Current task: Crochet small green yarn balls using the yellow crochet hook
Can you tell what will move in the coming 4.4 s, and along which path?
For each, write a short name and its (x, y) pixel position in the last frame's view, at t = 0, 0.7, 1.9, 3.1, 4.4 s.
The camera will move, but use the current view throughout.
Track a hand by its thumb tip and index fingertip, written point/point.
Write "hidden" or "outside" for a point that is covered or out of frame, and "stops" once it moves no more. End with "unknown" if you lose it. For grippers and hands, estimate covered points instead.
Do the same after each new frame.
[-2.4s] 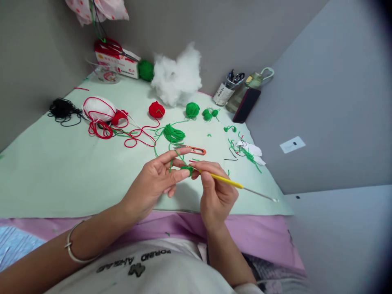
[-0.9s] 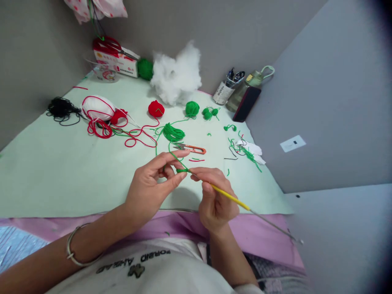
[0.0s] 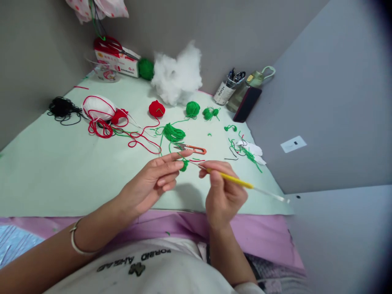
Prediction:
yellow crochet hook: (236, 180) (238, 175) (224, 177) (195, 205) (232, 168)
small green crochet piece: (184, 165) (186, 169) (189, 172) (183, 168) (184, 168)
left hand: (189, 166)/(194, 157) (188, 169)/(192, 156) (192, 169)/(193, 152) (189, 172)/(187, 148) (188, 169)/(192, 155)
right hand: (209, 170)/(200, 165) (217, 171)/(205, 168) (203, 168)/(196, 166) (189, 180)/(182, 171) (217, 165)/(205, 166)

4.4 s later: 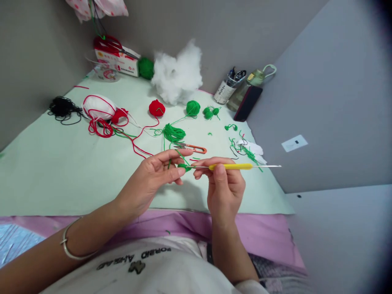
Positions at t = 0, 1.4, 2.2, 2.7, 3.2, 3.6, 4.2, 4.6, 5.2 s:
yellow crochet hook: (233, 167) (234, 171) (240, 179) (239, 187) (217, 191) (232, 172) (221, 193) (210, 192) (228, 165)
right hand: (217, 164)/(205, 165) (213, 166)/(203, 164) (212, 172)/(200, 168) (210, 175)/(200, 168) (199, 175)/(192, 166) (209, 165)/(200, 164) (199, 175)/(191, 167) (194, 174)/(186, 166) (216, 163)/(203, 164)

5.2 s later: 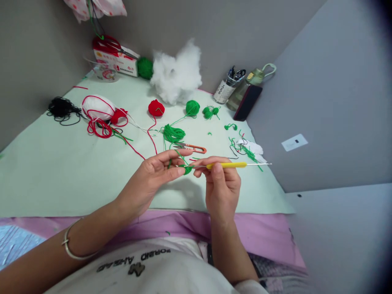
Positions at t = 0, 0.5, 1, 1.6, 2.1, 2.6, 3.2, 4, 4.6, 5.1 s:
yellow crochet hook: (228, 165) (223, 190) (213, 193) (231, 167) (239, 178) (236, 179) (235, 174) (238, 177) (200, 198) (229, 167)
right hand: (215, 163)/(203, 165) (201, 176)/(192, 169) (198, 174)/(192, 167) (217, 165)/(206, 165) (213, 170)/(202, 165) (211, 169)/(203, 164) (213, 169)/(201, 166) (216, 169)/(206, 168) (191, 174)/(184, 167) (212, 164)/(202, 165)

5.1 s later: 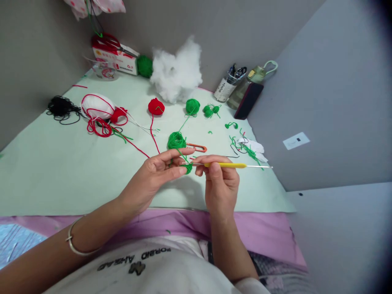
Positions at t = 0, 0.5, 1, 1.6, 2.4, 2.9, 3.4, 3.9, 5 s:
yellow crochet hook: (228, 165) (225, 190) (232, 169) (225, 166) (216, 195) (235, 173) (237, 178) (220, 184) (199, 202)
left hand: (190, 168)/(193, 152) (184, 168)/(188, 148) (190, 165)/(193, 149) (188, 165)/(192, 148) (189, 164)/(193, 152) (185, 165)/(189, 148) (187, 168)/(185, 143) (192, 166)/(191, 147) (191, 168)/(190, 146)
right hand: (211, 162)/(201, 163) (198, 177)/(187, 172) (212, 164)/(201, 163) (210, 162)/(199, 161) (196, 176)/(189, 167) (213, 167)/(203, 166) (215, 168)/(204, 167) (197, 171)/(190, 164) (190, 178)/(183, 168)

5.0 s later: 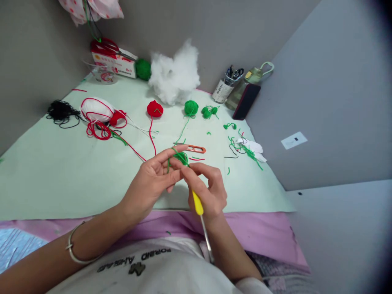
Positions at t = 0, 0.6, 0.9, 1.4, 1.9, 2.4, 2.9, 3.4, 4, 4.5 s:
yellow crochet hook: (198, 203) (233, 170) (229, 171) (233, 170) (237, 172) (232, 166) (194, 203) (229, 174) (230, 171) (233, 168)
small green crochet piece: (183, 166) (185, 168) (186, 171) (184, 170) (182, 166) (184, 169) (181, 165) (189, 170) (190, 170) (186, 169)
left hand: (189, 169)/(189, 148) (187, 165)/(190, 150) (188, 166)/(188, 148) (186, 166)/(184, 145) (183, 161)/(186, 147) (186, 166)/(187, 148) (188, 168)/(186, 146) (191, 167)/(193, 151) (192, 166)/(195, 158) (187, 167)/(189, 157)
right hand: (189, 180)/(182, 170) (214, 166)/(202, 164) (209, 167)/(197, 163) (214, 167)/(202, 168) (217, 168)/(206, 167) (217, 163)/(205, 165) (190, 178)/(180, 168) (202, 167)/(194, 163) (208, 163)/(199, 162) (213, 165)/(202, 166)

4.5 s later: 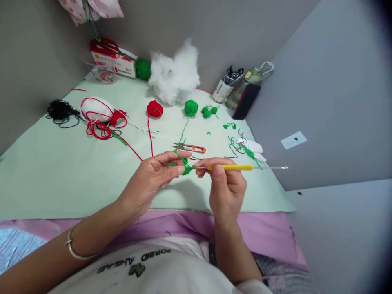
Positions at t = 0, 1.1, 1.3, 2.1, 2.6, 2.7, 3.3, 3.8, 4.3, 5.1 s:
yellow crochet hook: (234, 167) (205, 199) (236, 174) (234, 173) (195, 204) (214, 196) (227, 168) (223, 172) (234, 170) (228, 163)
left hand: (187, 167)/(189, 157) (191, 166)/(195, 157) (188, 163)/(191, 153) (187, 167)/(190, 152) (189, 168)/(188, 147) (188, 165)/(190, 150) (191, 166)/(192, 149) (197, 174)/(198, 156) (187, 160)/(188, 146) (189, 168)/(193, 152)
right hand: (214, 165)/(203, 166) (194, 176)/(187, 168) (212, 167)/(203, 165) (211, 168)/(200, 167) (185, 177)/(178, 170) (195, 177)/(189, 169) (211, 164)/(201, 164) (202, 167)/(196, 164) (210, 164)/(199, 162) (216, 159)/(204, 163)

